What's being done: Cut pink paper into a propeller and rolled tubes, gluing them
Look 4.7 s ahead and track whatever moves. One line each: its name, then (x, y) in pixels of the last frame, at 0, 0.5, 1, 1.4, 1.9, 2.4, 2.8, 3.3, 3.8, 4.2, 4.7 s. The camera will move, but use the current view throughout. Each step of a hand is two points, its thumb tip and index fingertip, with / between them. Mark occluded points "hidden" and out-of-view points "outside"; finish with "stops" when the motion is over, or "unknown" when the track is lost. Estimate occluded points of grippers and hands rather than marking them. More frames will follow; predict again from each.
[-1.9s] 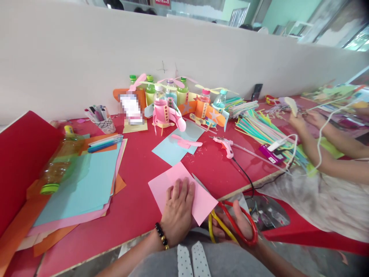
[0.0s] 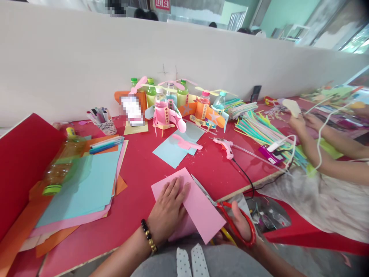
red and yellow handled scissors: (218, 208) (218, 206) (217, 206) (217, 206) (214, 201) (212, 198) (209, 196) (209, 194) (222, 186) (219, 172) (221, 171)
pink paper rectangle: (203, 208) (203, 208) (202, 208) (202, 208) (202, 209) (202, 210) (201, 209) (202, 209) (200, 208) (200, 207) (194, 204)

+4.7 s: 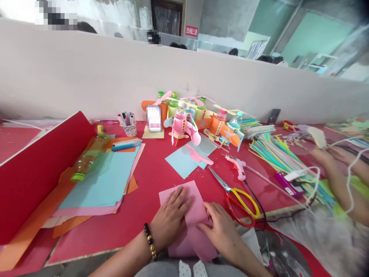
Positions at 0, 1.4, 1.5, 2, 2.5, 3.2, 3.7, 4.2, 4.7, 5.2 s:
large pink paper sheet: (178, 219) (137, 179) (128, 172) (123, 171) stops
pink paper rectangle: (199, 221) (210, 216) (209, 217) (197, 186) (171, 166) (168, 162) (168, 161) (165, 159) (164, 157) (168, 159)
left hand: (181, 214)/(194, 197) (132, 157)/(138, 148) (126, 149)/(132, 142) (177, 168)/(177, 158) (166, 162)/(166, 156) (162, 159)/(160, 152) (165, 161)/(166, 158) (163, 159)/(166, 157) (162, 158)/(164, 157) (159, 156)/(156, 160)
right hand: (202, 224)/(201, 207) (219, 208)/(216, 193) (219, 208)/(216, 193) (206, 178)/(206, 164) (181, 151)/(181, 143) (178, 156)/(177, 157) (176, 158)/(174, 156) (172, 165)/(172, 164) (171, 164)/(171, 166) (177, 160)/(179, 163)

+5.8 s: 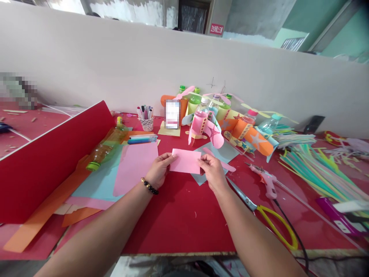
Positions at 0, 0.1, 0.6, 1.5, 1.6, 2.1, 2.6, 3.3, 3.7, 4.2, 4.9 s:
pink paper rectangle: (186, 162) (186, 161) (185, 162) (186, 163) (185, 163) (192, 192) (194, 190) (195, 168) (194, 168) (197, 160) (191, 160)
left hand: (177, 156)/(176, 159) (176, 156)/(175, 159) (175, 156)/(173, 159) (175, 156)/(172, 160) (176, 156)/(172, 161) (190, 175)/(185, 179) (190, 176)/(181, 180) (189, 169)/(188, 170) (186, 167)/(184, 172) (187, 166)/(185, 170) (185, 164)/(185, 166)
right hand: (198, 159)/(200, 163) (198, 159)/(200, 163) (198, 160)/(200, 164) (198, 159)/(201, 164) (197, 159)/(199, 162) (189, 174)/(189, 173) (193, 167)/(197, 174) (207, 153)/(208, 161) (200, 160)/(204, 164) (206, 154)/(208, 160) (204, 155)/(205, 162)

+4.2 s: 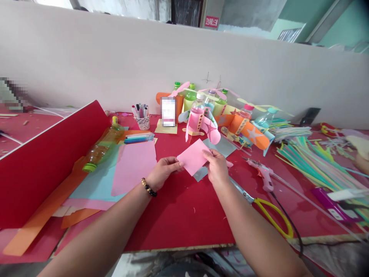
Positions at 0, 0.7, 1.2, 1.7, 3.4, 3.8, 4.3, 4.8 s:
red and yellow handled scissors: (254, 202) (254, 202) (254, 202) (254, 202) (232, 229) stops
pink paper rectangle: (194, 157) (188, 157) (185, 157) (185, 158) (201, 174) stops
left hand: (184, 163)/(183, 168) (182, 161)/(182, 163) (181, 160)/(174, 166) (179, 161)/(175, 167) (193, 176)/(193, 179) stops
right hand: (203, 151)/(205, 156) (201, 152)/(202, 158) (206, 150)/(205, 155) (247, 151)/(243, 154) (232, 250)/(229, 247) (243, 254)/(227, 245) (231, 247)/(229, 247) (246, 259)/(230, 250)

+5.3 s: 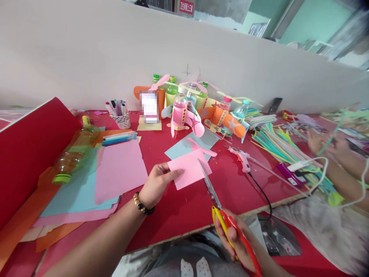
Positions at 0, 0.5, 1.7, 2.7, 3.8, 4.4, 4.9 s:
red and yellow handled scissors: (220, 211) (219, 208) (219, 206) (221, 205) (219, 207) (233, 186) (233, 186)
pink paper rectangle: (189, 168) (190, 171) (190, 175) (190, 176) (189, 174) (183, 167) (180, 165)
small narrow pink paper strip: hidden hidden (210, 169) (195, 190) stops
left hand: (183, 171)/(185, 174) (184, 173)/(185, 176) (186, 176)/(187, 178) (186, 176)/(188, 177) (185, 175)/(187, 176) (180, 169)/(181, 170) (178, 166)/(180, 165)
right hand: (231, 230)/(221, 230) (231, 228)/(218, 226) (229, 225)/(219, 225) (229, 218)/(220, 224) (228, 223)/(220, 226) (235, 198)/(239, 191) (235, 192)/(234, 182)

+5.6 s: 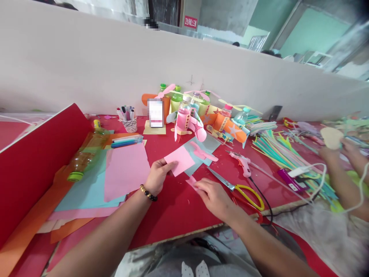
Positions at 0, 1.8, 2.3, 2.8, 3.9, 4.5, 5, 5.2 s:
pink paper rectangle: (179, 160) (180, 161) (181, 161) hidden (179, 161) (177, 166) stops
small narrow pink paper strip: (192, 183) (117, 181) stops
right hand: (200, 189)/(192, 187) (184, 183)/(185, 187) unknown

